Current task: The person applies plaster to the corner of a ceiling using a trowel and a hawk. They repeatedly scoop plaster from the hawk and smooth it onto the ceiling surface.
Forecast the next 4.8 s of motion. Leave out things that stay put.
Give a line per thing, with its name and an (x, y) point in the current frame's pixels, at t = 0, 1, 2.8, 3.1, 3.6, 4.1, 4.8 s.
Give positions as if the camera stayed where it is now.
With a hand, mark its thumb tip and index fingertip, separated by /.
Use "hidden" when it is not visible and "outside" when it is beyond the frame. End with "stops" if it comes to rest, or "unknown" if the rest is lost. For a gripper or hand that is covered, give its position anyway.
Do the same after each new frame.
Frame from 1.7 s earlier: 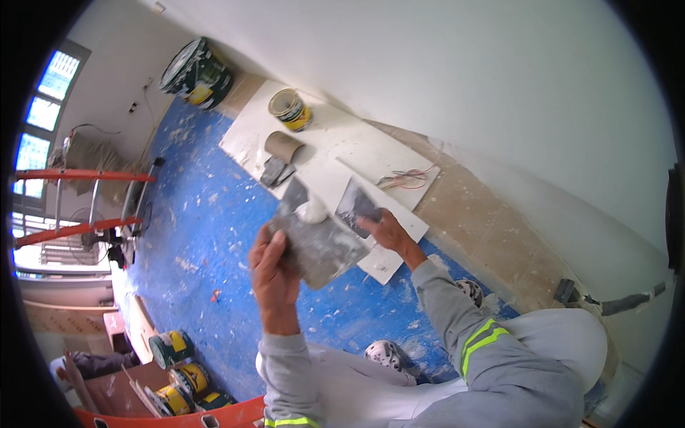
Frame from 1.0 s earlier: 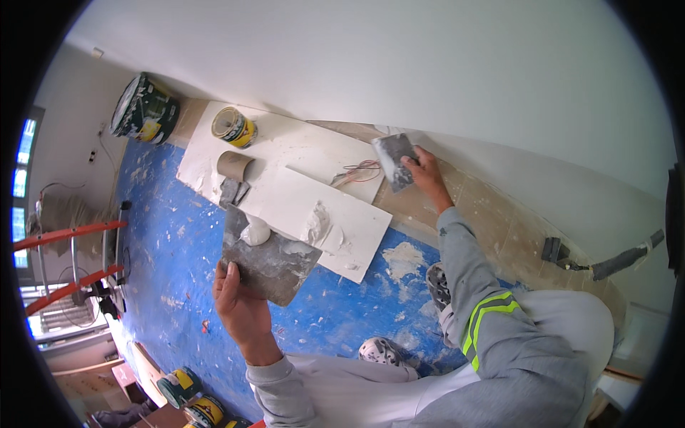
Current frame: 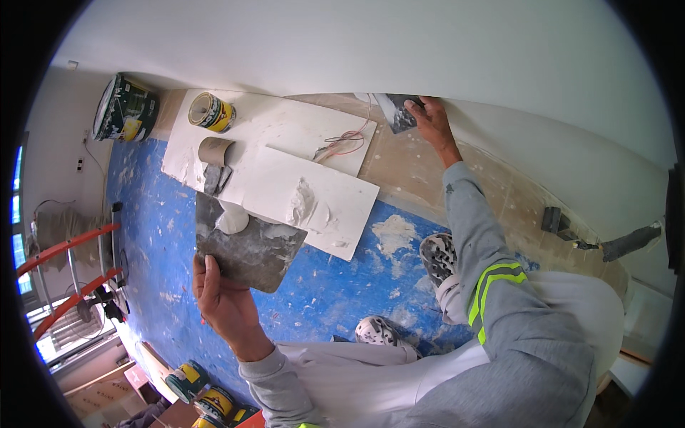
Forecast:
large metal plastering plate with plaster blob: (246, 244) (211, 229) (212, 248) (207, 258) (218, 241) (228, 235) (236, 245)
small metal scraper blade: (399, 111) (363, 118) (365, 196) stops
left hand: (205, 261)/(207, 241) (182, 266)/(170, 244) (184, 269)/(178, 250) (179, 277)/(176, 261) (191, 261)/(188, 247) (199, 256)/(199, 241) (205, 268)/(202, 249)
right hand: (405, 101)/(405, 91) (367, 90)/(371, 85) (380, 174)/(380, 166) (356, 139)/(351, 122) (333, 117)/(327, 96) (343, 113)/(343, 92) (380, 114)/(380, 94)

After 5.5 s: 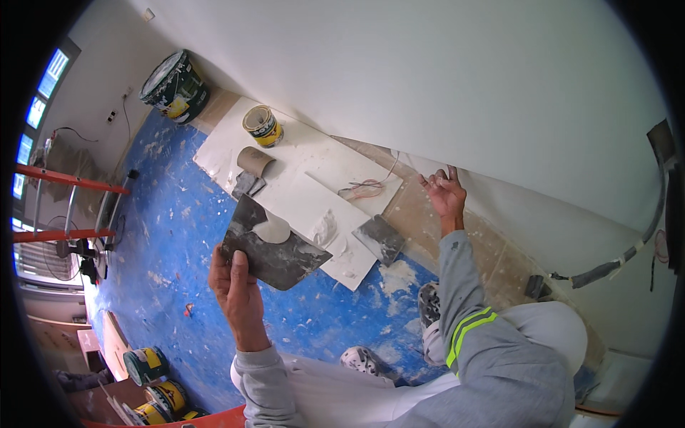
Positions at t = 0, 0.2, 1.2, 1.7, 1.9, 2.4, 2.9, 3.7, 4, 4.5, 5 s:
large metal plastering plate with plaster blob: (271, 245) (262, 241) (214, 219) (293, 154) (341, 147) (479, 324) (390, 320) (320, 202) (331, 195) (355, 205) (408, 229)
small metal scraper blade: (379, 240) (379, 240) (386, 241) (383, 231) (428, 232) (534, 318) (522, 349) (435, 339) (440, 340) (451, 340) (461, 340)
left hand: (234, 256)/(236, 238) (227, 252)/(229, 235) (185, 241)/(190, 220) (263, 170)/(265, 155) (300, 166)/(307, 143) (428, 355)/(487, 338) (361, 319)/(371, 298) (288, 210)/(297, 179) (308, 205)/(319, 192) (333, 206)/(348, 196) (392, 232)/(394, 209)
right hand: (440, 181)/(443, 162) (423, 194)/(425, 177) (394, 229)/(403, 236) (401, 232)/(394, 223) (444, 229)/(439, 209) (493, 322)/(491, 280) (484, 349)/(488, 331) (441, 345)/(443, 344) (444, 345)/(447, 345) (441, 356)/(440, 340) (449, 334)/(443, 328)

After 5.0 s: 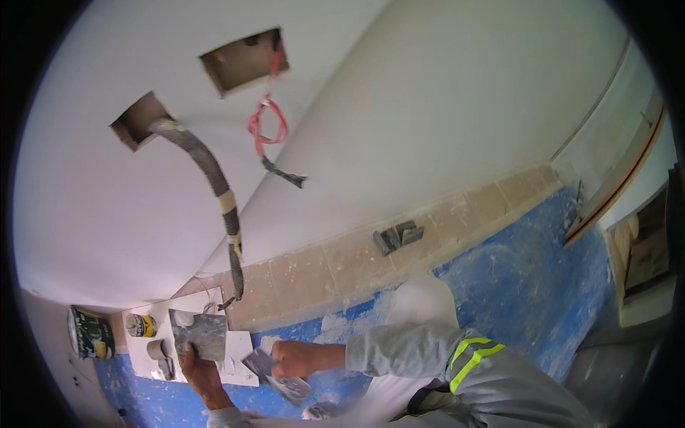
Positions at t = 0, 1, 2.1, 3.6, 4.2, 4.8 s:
large metal plastering plate with plaster blob: (199, 334) (218, 329) (199, 334) (175, 377) (145, 384) (167, 377)
small metal scraper blade: (274, 377) (355, 195) (290, 352) (186, 355) (241, 293) (232, 282)
left hand: (186, 345)/(182, 331) (195, 339)/(196, 323) (184, 342)/(184, 329) (174, 387)/(167, 378) (140, 400)/(134, 390) (157, 390)/(154, 381)
right hand: (276, 375)/(278, 371) (369, 189)/(381, 125) (283, 349)/(299, 344) (188, 355)/(184, 349) (244, 297)/(242, 296) (232, 286)/(234, 288)

